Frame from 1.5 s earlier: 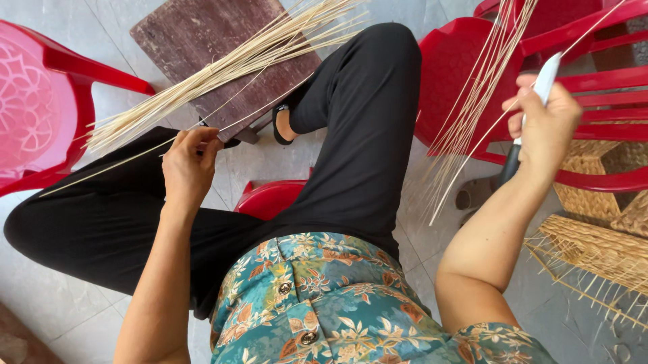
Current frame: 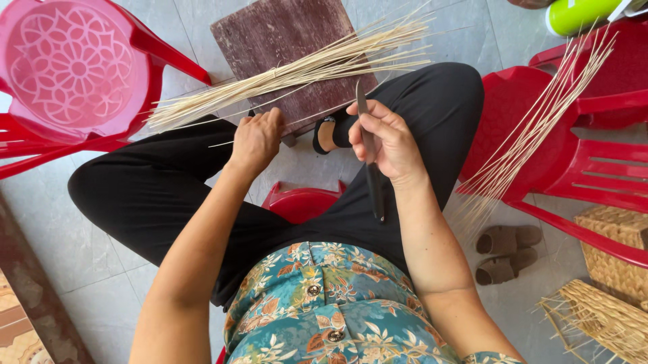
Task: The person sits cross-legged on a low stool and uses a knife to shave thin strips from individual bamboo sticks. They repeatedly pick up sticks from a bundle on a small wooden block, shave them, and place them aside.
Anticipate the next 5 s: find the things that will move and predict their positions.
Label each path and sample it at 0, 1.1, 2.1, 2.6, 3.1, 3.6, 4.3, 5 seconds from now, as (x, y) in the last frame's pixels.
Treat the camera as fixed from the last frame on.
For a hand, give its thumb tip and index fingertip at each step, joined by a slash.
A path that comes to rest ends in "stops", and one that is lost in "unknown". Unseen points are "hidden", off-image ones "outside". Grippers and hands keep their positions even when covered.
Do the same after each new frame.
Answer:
knife with black handle: (370, 152) (331, 168) (458, 116) (324, 183) (405, 143) (426, 149) (332, 171) (441, 129)
thin bamboo stick: (299, 121) (295, 146) (286, 168) (338, 144) (265, 186) (221, 150) (315, 154) (256, 147)
left hand: (281, 125)/(277, 123) (235, 204)/(234, 196) (227, 211)/(233, 204) (282, 176)/(289, 167) (240, 191)/(246, 184) (216, 173)/(225, 164) (274, 169)/(278, 165) (229, 173)/(236, 171)
right hand: (365, 116)/(353, 113) (310, 146)/(300, 120) (471, 64)/(481, 26) (311, 173)/(299, 145) (397, 105)/(390, 80) (424, 105)/(424, 66) (312, 155)/(302, 133) (450, 79)/(452, 43)

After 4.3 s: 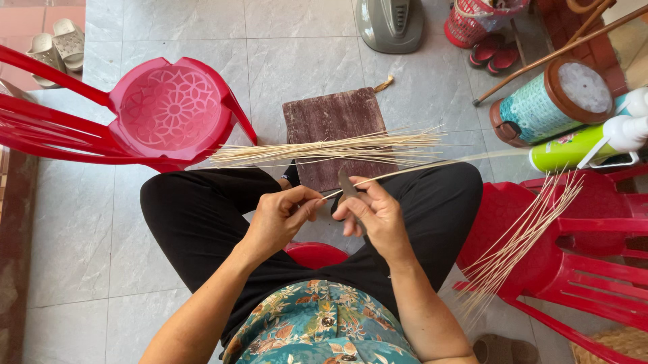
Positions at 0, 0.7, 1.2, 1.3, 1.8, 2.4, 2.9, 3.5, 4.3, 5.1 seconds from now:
knife with black handle: (362, 214) (448, 201) (383, 213) (369, 217) (392, 212) (344, 227) (356, 211) (440, 204) (378, 208) (378, 212)
thin bamboo stick: (380, 177) (339, 166) (386, 172) (391, 170) (366, 177) (384, 165) (376, 169) (389, 176) (400, 158) (372, 159)
left hand: (316, 204)/(319, 202) (282, 198)/(285, 199) (311, 199)/(315, 198) (315, 198)/(319, 198) (308, 202)/(311, 205) (311, 202)/(315, 203) (306, 204)/(309, 206) (275, 212)/(281, 213) (287, 205)/(291, 205) (283, 203)/(288, 203)
right hand: (351, 198)/(345, 182) (458, 167)/(460, 146) (370, 190)/(366, 170) (357, 196)/(353, 175) (383, 182)/(376, 171) (339, 205)/(332, 182) (348, 193)/(342, 181) (445, 170)/(443, 156) (368, 181)/(360, 170) (367, 193)/(363, 168)

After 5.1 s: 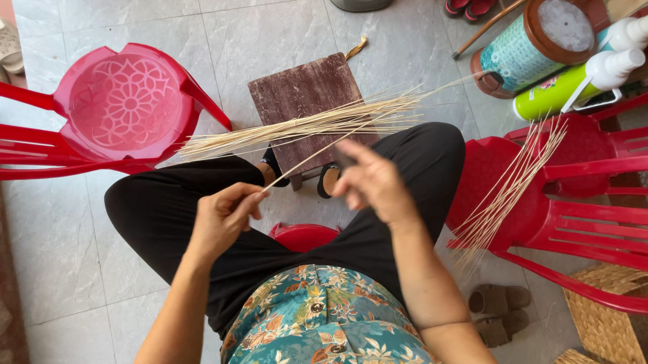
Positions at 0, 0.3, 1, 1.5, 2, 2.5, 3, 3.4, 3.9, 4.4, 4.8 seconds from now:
knife with black handle: (362, 190) (340, 198) (387, 174) (370, 180) (382, 174) (492, 197) (500, 249) (464, 190) (332, 206) (336, 204) (337, 203)
thin bamboo stick: (349, 133) (339, 149) (371, 140) (352, 142) (367, 139) (496, 170) (504, 210) hidden hidden hidden hidden
thin bamboo stick: hidden hidden hidden hidden hidden hidden hidden hidden (283, 139) (236, 133) (240, 150)
left hand: (260, 194)/(266, 193) (284, 192)/(287, 192) (262, 201)/(271, 208) (255, 206)/(263, 214) (272, 204)/(280, 213) (321, 203)/(325, 198) (290, 183)/(291, 178) (280, 155)/(280, 146) (275, 141)/(271, 137) (271, 123)/(274, 124) (241, 148)/(240, 149)
right hand: (348, 172)/(341, 145) (322, 178)/(314, 161) (371, 149)/(369, 121) (357, 152)/(348, 141) (369, 145)/(363, 128) (500, 166)/(492, 160) (508, 224)/(502, 225) (479, 163)/(469, 152) (324, 185)/(313, 185) (325, 183)/(314, 182) (326, 182)/(314, 179)

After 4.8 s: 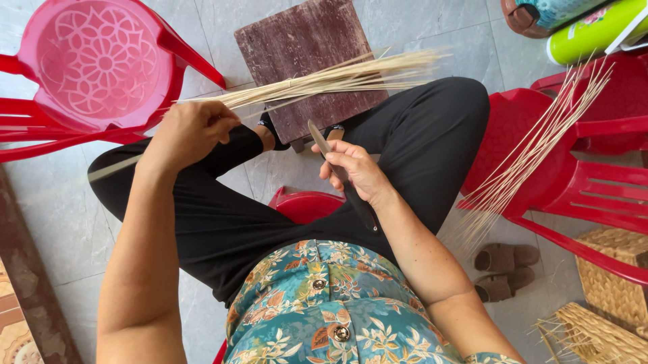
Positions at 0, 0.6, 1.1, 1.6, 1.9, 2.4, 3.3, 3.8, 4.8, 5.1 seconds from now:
knife with black handle: (342, 177) (342, 177) (338, 165) (376, 146) (417, 130) (443, 127) (335, 171) (406, 135) (367, 160) (409, 137)
thin bamboo stick: (233, 123) (244, 168) (266, 179) (302, 153) (298, 163) (273, 179) (304, 143) (297, 151) (311, 146) (296, 155)
left hand: (234, 121)/(234, 123) (254, 164)/(256, 167) (251, 192)/(255, 192) (243, 196)/(250, 193) (229, 208)/(238, 205) (211, 214)/(220, 212) (263, 180)/(269, 179) (233, 194)/(238, 190) (254, 189)/(258, 182) (234, 194)/(238, 186)
right hand: (330, 155)/(317, 152) (329, 155)/(313, 144) (326, 143)/(316, 136) (367, 124)/(361, 110) (413, 105)/(410, 89) (445, 97)/(443, 82) (320, 156)/(312, 137) (400, 111)/(395, 93) (354, 141)/(348, 118) (405, 112)/(400, 93)

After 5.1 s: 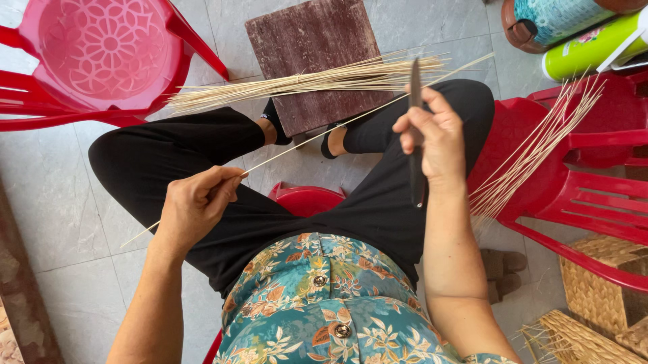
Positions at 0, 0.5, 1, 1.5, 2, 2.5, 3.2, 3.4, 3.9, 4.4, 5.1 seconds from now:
knife with black handle: (416, 133) (355, 173) (382, 140) (459, 125) (351, 169) (373, 156) (346, 164) (365, 159) (392, 142) (362, 159) (365, 160)
thin bamboo stick: (304, 143) (316, 128) (303, 144) (258, 142) (373, 111) (387, 102) (393, 86) (399, 94) (416, 85) (428, 73) (415, 70)
left hand: (239, 178)/(243, 170) (271, 162)/(276, 167) (247, 175)/(256, 182) (218, 171)/(230, 179) (287, 167)/(298, 164) (276, 173)/(285, 177) (289, 163)/(299, 163) (278, 164)/(284, 164) (267, 169)/(274, 170) (278, 164)/(288, 171) (284, 162)/(289, 166)
right hand: (415, 108)/(410, 89) (336, 162)/(328, 129) (375, 118)/(367, 102) (460, 95)/(463, 70) (334, 152)/(324, 133) (360, 135)/(352, 120) (332, 152)/(324, 128) (347, 142)/(339, 118) (386, 115)/(379, 99) (347, 141)/(338, 119) (346, 143)/(340, 117)

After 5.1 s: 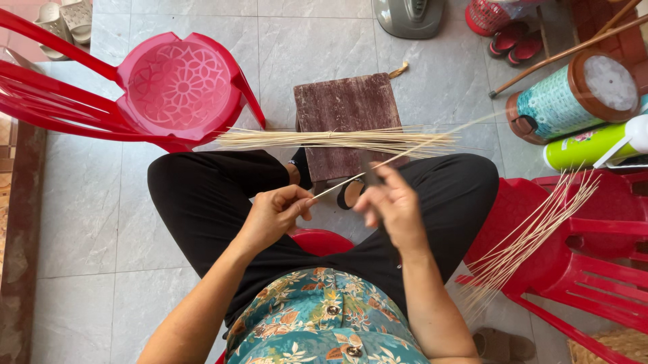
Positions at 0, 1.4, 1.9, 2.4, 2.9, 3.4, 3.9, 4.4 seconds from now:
knife with black handle: (382, 207) (392, 202) (371, 208) (358, 210) (376, 212) (399, 203) (362, 212) (405, 200)
thin bamboo stick: (430, 141) (444, 139) (433, 128) (423, 130) (428, 129) (413, 157) (401, 154) (425, 152)
right hand: (368, 190)/(364, 168) (385, 182)/(380, 164) (358, 194)/(354, 174) (351, 200)/(345, 182) (357, 198)/(353, 174) (394, 182)/(391, 163) (354, 202)/(350, 180) (396, 178)/(394, 157)

